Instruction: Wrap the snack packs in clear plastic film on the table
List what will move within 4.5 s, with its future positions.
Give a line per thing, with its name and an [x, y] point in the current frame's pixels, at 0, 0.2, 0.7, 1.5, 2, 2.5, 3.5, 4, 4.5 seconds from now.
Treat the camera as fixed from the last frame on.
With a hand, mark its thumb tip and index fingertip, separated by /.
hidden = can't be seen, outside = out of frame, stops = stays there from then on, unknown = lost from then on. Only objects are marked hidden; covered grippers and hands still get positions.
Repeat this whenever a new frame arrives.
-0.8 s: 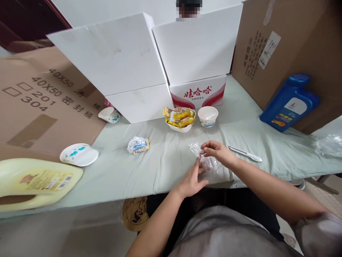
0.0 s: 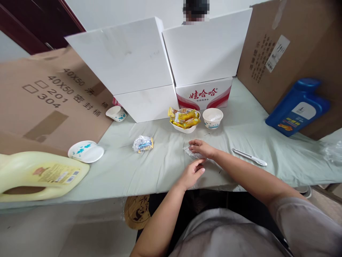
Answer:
clear plastic film sheet: [194, 153] [195, 152] [203, 155] [199, 159] [209, 158] hidden hidden hidden hidden
clear plastic film sheet: [141, 142] [141, 142] [141, 142] [141, 142] [141, 142] [141, 142] [176, 147] [197, 155] [202, 164]
blue snack pack: [144, 146] [144, 146] [144, 146] [144, 146] [144, 146] [144, 146] [176, 149] [198, 158] [202, 164]
white utility knife: [250, 157] [250, 157] [250, 157] [250, 157] [250, 157] [250, 157] [236, 154] [221, 156] [245, 155]
left hand: [204, 169]/[206, 160] [205, 170]/[207, 163] [198, 164]/[202, 160] [195, 165]/[201, 156] [196, 164]/[200, 158] [197, 165]/[200, 160] [174, 152]/[172, 143] [195, 165]/[188, 149] [197, 165]/[202, 160]
right hand: [190, 146]/[188, 143] [194, 139]/[191, 137] [208, 177]/[200, 167] [200, 152]/[200, 153] [206, 155]/[202, 152] [207, 115]/[210, 117] [237, 157]/[232, 153] [223, 158]/[217, 155] [205, 174]/[200, 157]

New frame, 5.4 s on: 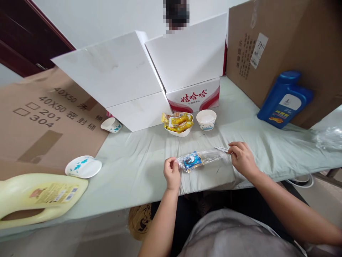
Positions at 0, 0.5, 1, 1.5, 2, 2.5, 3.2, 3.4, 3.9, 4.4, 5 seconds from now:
clear plastic film sheet: [202, 158] [191, 160] [198, 156] [198, 159] [198, 168] [203, 179] [208, 179] [203, 171] [203, 171] [203, 171] [207, 175]
blue snack pack: [191, 161] [193, 158] [195, 158] [194, 165] [192, 163] [191, 167] [197, 170] [184, 164] [174, 115] [181, 114] [183, 123]
yellow and black snack pack: [200, 159] [196, 166] [201, 160] [196, 156] [198, 160] [199, 162] [202, 162] [189, 155] [179, 112] hidden hidden
left hand: [175, 160]/[176, 159] [176, 160]/[173, 159] [193, 163]/[191, 154] [190, 171]/[192, 170] [191, 174]/[193, 175] [193, 179]/[195, 180] [196, 174]/[198, 168] [185, 164]/[183, 160] [172, 118]/[175, 115] [178, 116]/[180, 111] [200, 164]/[201, 156]
right hand: [233, 152]/[227, 155] [208, 164]/[201, 149] [207, 167]/[202, 145] [207, 170]/[201, 148] [210, 178]/[211, 178] [208, 166]/[209, 167] [207, 159]/[203, 154] [208, 160]/[204, 157] [207, 159]/[204, 159] [206, 159]/[204, 159] [203, 161]/[201, 154]

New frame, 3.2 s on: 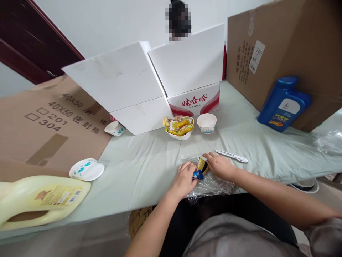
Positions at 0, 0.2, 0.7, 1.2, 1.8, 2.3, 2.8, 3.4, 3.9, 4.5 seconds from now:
clear plastic film sheet: [207, 183] [202, 175] [202, 175] [202, 175] [207, 179] [198, 172] [200, 170] [201, 169] [203, 176] [204, 176]
blue snack pack: [198, 174] [185, 168] [175, 119] [182, 118] [183, 127] stops
yellow and black snack pack: [203, 166] [189, 158] [179, 116] hidden hidden hidden hidden hidden hidden hidden
left hand: [197, 178]/[198, 172] [186, 168]/[184, 163] [173, 121]/[176, 119] [178, 120]/[181, 115] [200, 168]/[201, 160] [190, 176]/[186, 162] [202, 190]/[197, 165] unknown
right hand: [208, 163]/[204, 158] [209, 164]/[204, 161] [207, 163]/[205, 162] [207, 162]/[205, 163] [204, 165]/[201, 158] [207, 159]/[209, 153] [210, 152]/[209, 150] [216, 144]/[213, 140] [224, 191]/[224, 193] [231, 204]/[228, 206]

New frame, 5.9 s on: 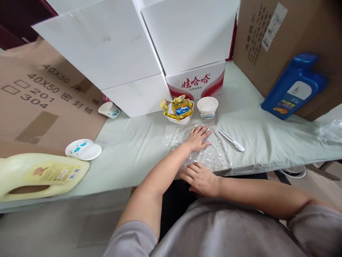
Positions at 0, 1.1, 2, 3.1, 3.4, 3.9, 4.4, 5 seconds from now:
clear plastic film sheet: [203, 152] [195, 158] [197, 155] [181, 149] [186, 149] [189, 150] [189, 152] [189, 154]
left hand: [209, 142]/[210, 131] [206, 140]/[205, 133] [177, 180]/[183, 180] [159, 155]/[156, 153] [184, 155]/[185, 147] [189, 158]/[187, 145] [188, 160]/[187, 146] [171, 174]/[174, 169]
right hand: [188, 188]/[181, 174] [210, 194]/[200, 177] [231, 167]/[226, 168] [204, 134]/[207, 134] [205, 134]/[207, 133] [207, 144]/[203, 141] [193, 165]/[189, 149] [211, 159]/[207, 157]

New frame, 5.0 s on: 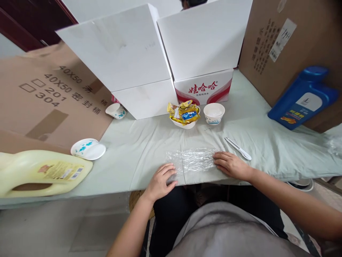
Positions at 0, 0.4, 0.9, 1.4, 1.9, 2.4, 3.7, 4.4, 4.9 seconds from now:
clear plastic film sheet: [193, 160] [193, 156] [198, 156] [210, 158] [210, 156] [208, 156] hidden hidden hidden
white paper cup with teal print: [214, 114] [214, 114] [214, 114] [214, 114] [214, 114] [214, 114] [212, 112] [244, 93] [255, 87]
left hand: [175, 180]/[177, 174] [169, 160]/[171, 159] [179, 157]/[179, 153] [213, 184]/[214, 164] [211, 178]/[211, 161] [203, 163]/[206, 159] stops
right hand: [216, 167]/[212, 164] [216, 152]/[214, 153] [216, 153]/[219, 154] [213, 154]/[210, 159] [209, 143]/[211, 133] [212, 177]/[205, 169] [215, 117]/[209, 114] [241, 96]/[244, 93] [196, 128]/[195, 120]

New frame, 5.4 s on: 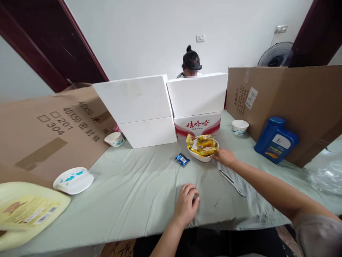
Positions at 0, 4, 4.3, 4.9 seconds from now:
blue snack pack: [182, 160] hidden [124, 141] [153, 148]
white bowl of yellow snacks: [203, 148] [233, 125] stops
white paper cup with teal print: [114, 139] [114, 139] [114, 139] [181, 166]
clear bowl of pink snacks: hidden hidden [125, 154] [151, 160]
right hand: [211, 155]/[214, 152] [219, 159]/[221, 154] stops

